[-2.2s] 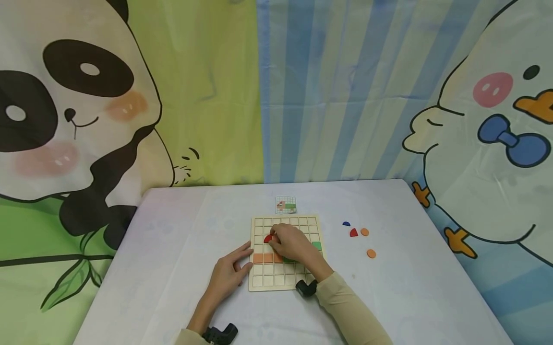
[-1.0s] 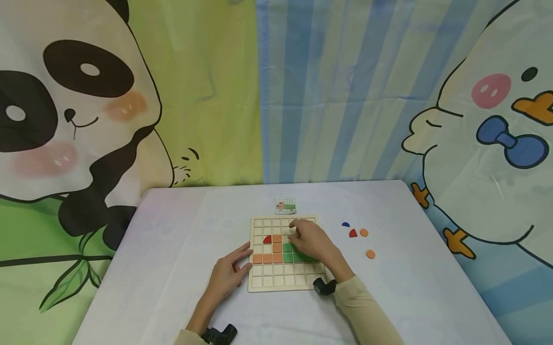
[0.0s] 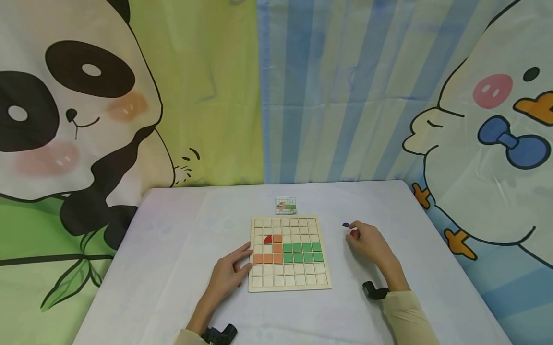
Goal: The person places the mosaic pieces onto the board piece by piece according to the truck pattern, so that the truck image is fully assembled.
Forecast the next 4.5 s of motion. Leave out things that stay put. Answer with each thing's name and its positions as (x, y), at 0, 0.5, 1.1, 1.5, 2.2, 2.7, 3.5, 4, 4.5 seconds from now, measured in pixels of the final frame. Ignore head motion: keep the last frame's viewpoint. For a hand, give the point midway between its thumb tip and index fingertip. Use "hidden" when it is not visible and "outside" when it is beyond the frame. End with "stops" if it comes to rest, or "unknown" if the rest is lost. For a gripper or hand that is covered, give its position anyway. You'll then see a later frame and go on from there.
red quarter-circle tile: (353, 233) (353, 234) (352, 234) (351, 234) (322, 236) (301, 241) (272, 248) (262, 249) (258, 249)
right hand: (347, 234) (354, 235) (353, 236) (352, 237) (323, 240) (301, 245) (271, 250) (262, 252) (259, 251)

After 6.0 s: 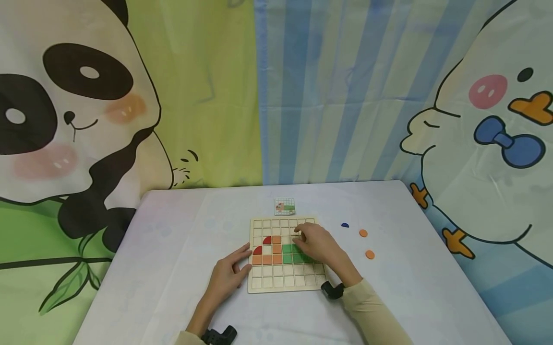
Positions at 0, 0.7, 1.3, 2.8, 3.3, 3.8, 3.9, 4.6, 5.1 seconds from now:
blue semicircle tile: (345, 225) (345, 225) (345, 224) (343, 226) (328, 231) (308, 237) (304, 239) (278, 247) (270, 248)
right hand: (291, 238) (330, 228) (342, 226) (342, 230) (327, 234) (306, 241) (302, 243) (275, 252) (267, 252)

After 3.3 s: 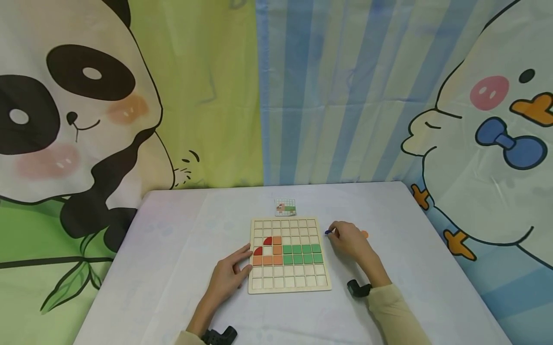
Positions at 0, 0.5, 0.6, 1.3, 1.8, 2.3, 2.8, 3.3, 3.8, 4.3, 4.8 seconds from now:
blue semicircle tile: (328, 232) (308, 238) (305, 240) (278, 248) (270, 249) stops
right hand: (328, 235) (306, 242) (302, 243) (275, 252) (268, 252) (264, 252) (264, 253) (273, 251) (296, 244) (320, 241) (345, 235)

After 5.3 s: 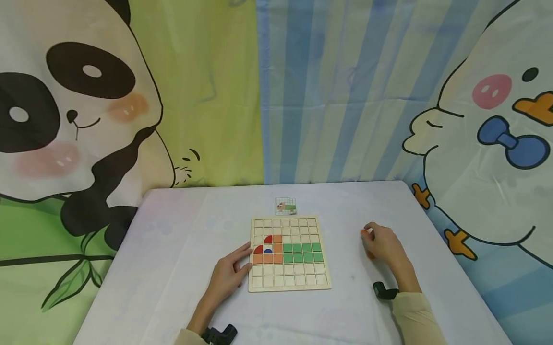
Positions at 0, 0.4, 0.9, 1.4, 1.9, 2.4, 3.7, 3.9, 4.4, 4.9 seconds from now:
orange round tile: (364, 233) (365, 233) (365, 233) (364, 233) (355, 236) (334, 247) (310, 266) stops
right hand: (362, 233) (364, 235) (364, 237) (364, 237) (355, 239) (333, 249) (308, 270) (308, 271) (315, 267) (346, 260)

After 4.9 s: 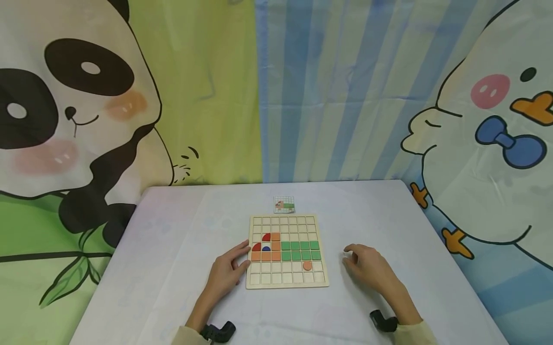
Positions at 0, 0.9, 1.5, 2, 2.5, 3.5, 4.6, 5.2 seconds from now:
orange round tile: (368, 253) (369, 253) (369, 253) (367, 253) (357, 254) (317, 262) (276, 266) (268, 266)
right hand: (344, 259) (367, 257) (367, 257) (366, 257) (355, 257) (314, 267) (272, 268) (264, 268)

